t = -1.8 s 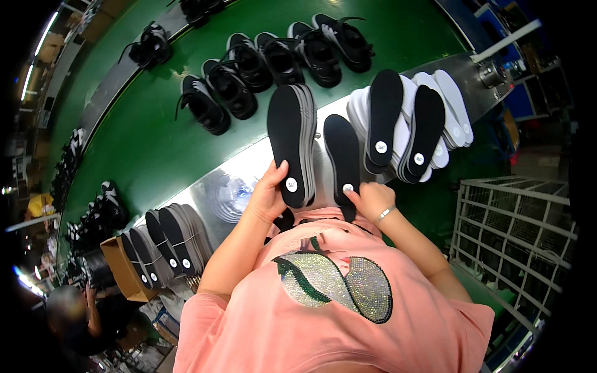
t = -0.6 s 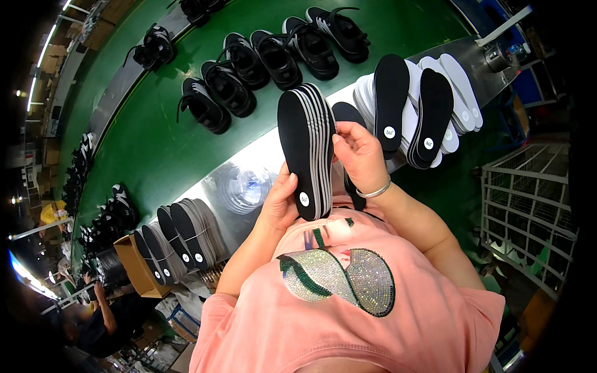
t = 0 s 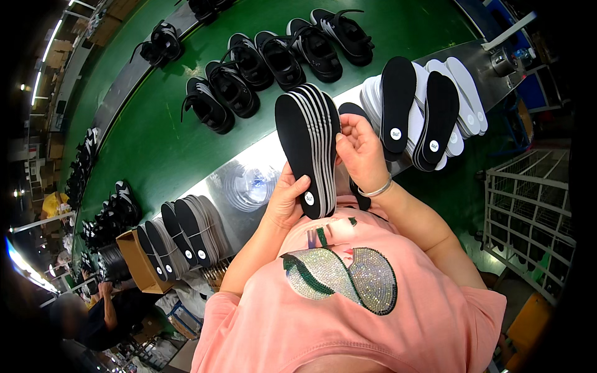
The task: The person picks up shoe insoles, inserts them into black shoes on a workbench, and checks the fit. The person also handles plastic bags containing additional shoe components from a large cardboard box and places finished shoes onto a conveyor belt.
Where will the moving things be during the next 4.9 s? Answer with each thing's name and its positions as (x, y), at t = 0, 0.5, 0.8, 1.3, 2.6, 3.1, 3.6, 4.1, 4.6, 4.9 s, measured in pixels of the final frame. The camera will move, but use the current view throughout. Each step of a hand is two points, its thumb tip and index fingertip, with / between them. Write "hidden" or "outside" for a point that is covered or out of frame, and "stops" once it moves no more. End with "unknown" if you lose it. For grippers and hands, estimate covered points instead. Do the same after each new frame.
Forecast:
stack of black insoles: (310, 149) (311, 150) (312, 149) (310, 147) (317, 143) (321, 155) (316, 156) (316, 156) (319, 151) (306, 154)
stack of black insoles: (352, 112) (352, 112) (352, 112) (352, 112) (352, 112) (352, 112) (352, 112) (352, 112) (334, 149) (340, 160)
single black insole: hidden hidden hidden hidden hidden (282, 156) (208, 159) (230, 219) (225, 216) (225, 216)
left hand: (309, 177)/(309, 152) (311, 180)/(309, 154) (312, 179)/(308, 153) (310, 177)/(308, 151) (326, 170)/(281, 136) (285, 160)/(268, 146) (207, 174)/(196, 165) (231, 226)/(216, 226) (333, 163)/(304, 157) (316, 163)/(322, 154)
right hand: (337, 136)/(336, 122) (337, 133)/(337, 118) (331, 137)/(332, 119) (331, 135)/(330, 119) (324, 139)/(332, 137) (322, 137)/(328, 126) (332, 169)/(346, 142) (355, 174)/(368, 149) (352, 166)/(362, 154) (371, 166)/(354, 160)

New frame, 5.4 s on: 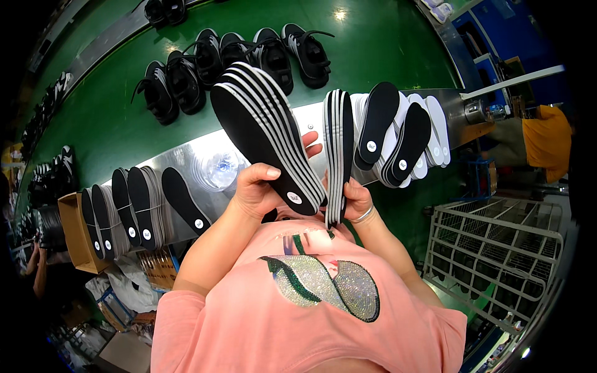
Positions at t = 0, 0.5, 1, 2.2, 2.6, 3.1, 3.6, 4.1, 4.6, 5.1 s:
stack of black insoles: (269, 138) (350, 121) (388, 121) (384, 124) (384, 124) (384, 124) (384, 124) hidden hidden hidden
stack of black insoles: (338, 154) (425, 141) (418, 143) (416, 143) (416, 143) (416, 143) (416, 143) hidden hidden hidden
single black insole: (185, 200) (185, 200) (185, 200) (185, 200) (185, 200) (185, 200) (185, 180) (126, 204) (143, 210) (121, 204)
black sneaker: (160, 93) (160, 93) (160, 93) (201, 50) (311, 24) (302, 21) (302, 21) (302, 21) hidden hidden
black sneaker: (186, 83) (186, 83) (186, 83) (229, 49) (332, 23) (319, 26) hidden hidden hidden hidden
black sneaker: (209, 57) (209, 57) (209, 57) (253, 31) (350, 14) hidden hidden hidden hidden hidden
black sneaker: (236, 51) (236, 51) (236, 51) (279, 38) (372, 36) hidden hidden hidden hidden hidden
black sneaker: (273, 61) (273, 61) (273, 61) (312, 36) (397, 44) hidden hidden hidden hidden hidden
black sneaker: (307, 56) (307, 56) (307, 56) (333, 25) (413, 44) hidden hidden hidden hidden hidden
pair of black sneakers: (165, 11) (165, 11) (165, 11) (165, 11) (165, 11) (165, 11) (165, 11) (155, 4) outside outside
left hand: (273, 175)/(306, 136) (358, 132)/(350, 113) (376, 124)/(360, 101) (225, 63)/(218, 60) (341, 44)/(327, 29) (154, 113)/(147, 107) (206, 202)/(182, 179) (136, 221)/(119, 208) (151, 228)/(132, 218) (134, 219)/(119, 211)
right hand: (350, 185)/(325, 178) (417, 168)/(415, 146) (428, 148)/(435, 139) (330, 67)/(332, 55) (416, 75)/(412, 60) (344, 27)/(337, 18) (202, 43)/(193, 33) (168, 19)/(165, 4) outside (173, 33)/(172, 32)

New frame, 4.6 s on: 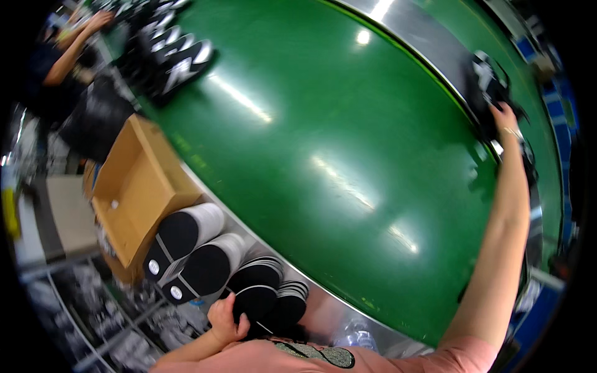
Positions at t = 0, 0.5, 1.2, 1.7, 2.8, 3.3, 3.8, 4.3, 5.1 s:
single black insole: (254, 303) (246, 311) (242, 318) (242, 318) hidden hidden hidden hidden hidden
clear bag of black insoles: hidden hidden (109, 241) (109, 241) (109, 241) (110, 242) (114, 263) (128, 269) (134, 293)
clear bag of black insoles: hidden hidden hidden hidden hidden hidden (107, 236) (107, 236) (122, 230)
pinkish work gloves: hidden hidden hidden hidden (100, 222) (100, 222) (104, 227) (80, 234) hidden
left hand: (244, 316)/(232, 295) (244, 321)/(234, 305) outside outside (127, 293)/(132, 293) (112, 244)/(109, 243) (116, 280)/(116, 280) (126, 298)/(127, 297) (124, 318)/(129, 324)
right hand: (487, 102)/(494, 101) (475, 227)/(473, 212) (324, 349)/(323, 340) (266, 350)/(267, 343) (131, 255)/(134, 252) (144, 227)/(146, 219) (113, 217)/(116, 210) (94, 220)/(91, 218) (130, 231)/(131, 227)

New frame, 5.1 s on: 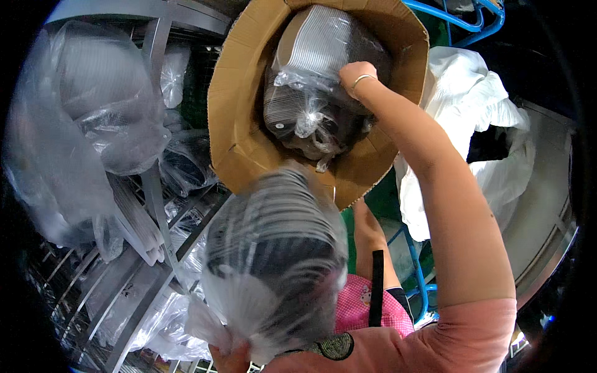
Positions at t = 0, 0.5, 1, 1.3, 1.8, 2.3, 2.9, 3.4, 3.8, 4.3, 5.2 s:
clear bag of black insoles: (275, 256) (276, 311) (272, 352) (272, 350) (276, 337) (289, 300) (299, 291) outside (269, 361) outside hidden
clear bag of black insoles: (326, 51) (323, 132) (442, 372) (455, 333) (355, 137) (298, 98) (298, 98) (298, 98) hidden hidden hidden
clear bag of black insoles: (308, 114) (308, 114) (308, 114) (308, 114) (308, 114) (308, 114) (304, 115) (356, 370) outside outside outside
left hand: (244, 335)/(223, 323) (242, 348)/(226, 330) (265, 361)/(257, 349) (267, 356)/(261, 345) (272, 353)/(263, 339) (288, 336)/(279, 328) (294, 330)/(277, 321) (252, 365)/(243, 348) (222, 337)/(189, 292) outside outside
right hand: (349, 86)/(355, 82) (410, 107)/(431, 144) unknown

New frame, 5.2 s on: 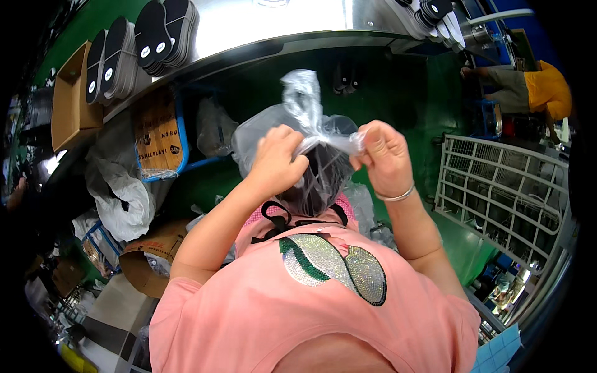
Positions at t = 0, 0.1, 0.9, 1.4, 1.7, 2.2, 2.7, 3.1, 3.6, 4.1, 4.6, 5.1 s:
single black insole: (154, 33) (154, 33) (154, 33) (154, 33) (154, 33) (154, 33) (154, 33) (154, 33) (154, 33) (154, 33) (154, 33) (108, 63)
clear bag of black insoles: (298, 154) (312, 140) (348, 128) (343, 123) (343, 129) (342, 132) (342, 132) (342, 132) (342, 132) hidden hidden hidden
stack of black insoles: hidden hidden (354, 72) (354, 72) (354, 72) (354, 72) (348, 70) (348, 72) (370, 109) outside outside outside
stack of black insoles: hidden hidden (364, 76) (364, 76) (364, 76) (364, 76) (355, 74) (381, 99) (389, 130) outside outside outside
left hand: (302, 158)/(300, 144) (330, 163)/(325, 150) (328, 123)/(325, 123) (331, 123)/(331, 120) (340, 142)/(342, 138) (337, 94)/(329, 95) (339, 77)/(334, 77) (336, 72)/(335, 74) (332, 140)/(336, 133) (287, 7)/(283, 5) (253, 12)/(243, 13) (122, 65)/(95, 64)
right hand: (372, 131)/(359, 147) (360, 159)/(351, 167) (361, 145)/(362, 144) (353, 143)/(357, 137) (365, 148)/(367, 142) (371, 113)/(372, 113) (343, 83)/(351, 87) (367, 112)/(369, 113) (359, 163)/(358, 150) (349, 51)/(346, 36) (327, 16)/(345, 12) outside

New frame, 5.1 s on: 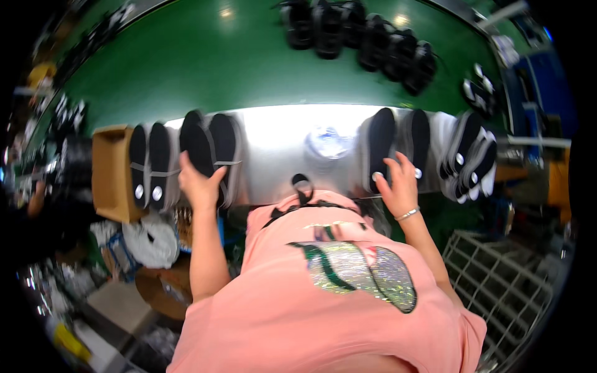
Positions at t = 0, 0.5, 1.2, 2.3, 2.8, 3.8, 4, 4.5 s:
single black insole: (198, 149) (351, 55) (353, 61) (297, 64) (353, 58) (463, 87) (304, 60) (291, 57)
black sneaker: (298, 23) (298, 23) (296, 54) (291, 71) (291, 71) (288, 66) stops
left hand: (220, 169)/(185, 153) (359, 104)/(327, 57) (316, 75)/(311, 68) (285, 42)/(283, 43) (274, 42)/(276, 38) (278, 33)/(278, 37) (279, 37)/(278, 41) (274, 39)/(271, 41)
right hand: (380, 178)/(389, 161) (339, 100)/(353, 81) (358, 89)/(370, 76) (313, 79)/(314, 69) (370, 95)/(381, 95) (463, 112)/(468, 112) (332, 77)/(332, 75) (313, 75)/(313, 69)

